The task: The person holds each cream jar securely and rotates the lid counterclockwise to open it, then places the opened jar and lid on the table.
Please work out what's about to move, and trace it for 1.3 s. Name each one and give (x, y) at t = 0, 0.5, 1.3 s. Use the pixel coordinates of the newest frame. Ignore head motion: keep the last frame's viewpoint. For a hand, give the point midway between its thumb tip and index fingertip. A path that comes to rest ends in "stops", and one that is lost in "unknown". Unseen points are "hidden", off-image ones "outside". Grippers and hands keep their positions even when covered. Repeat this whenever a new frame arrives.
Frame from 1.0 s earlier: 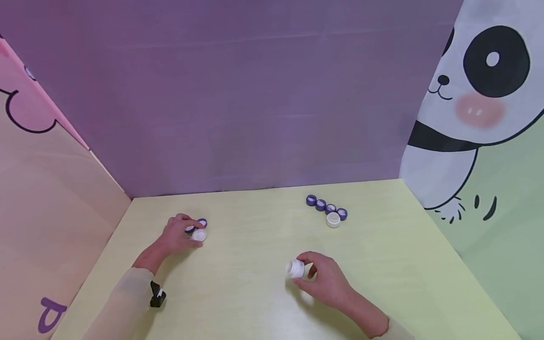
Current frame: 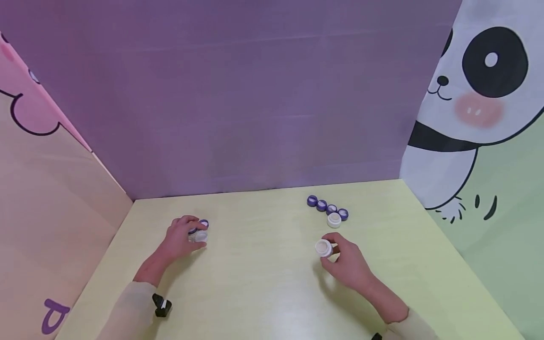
small white cream jar: (324, 248) (342, 234) (351, 226)
left hand: (201, 234) (215, 236) (242, 254)
right hand: (313, 248) (332, 234) (341, 225)

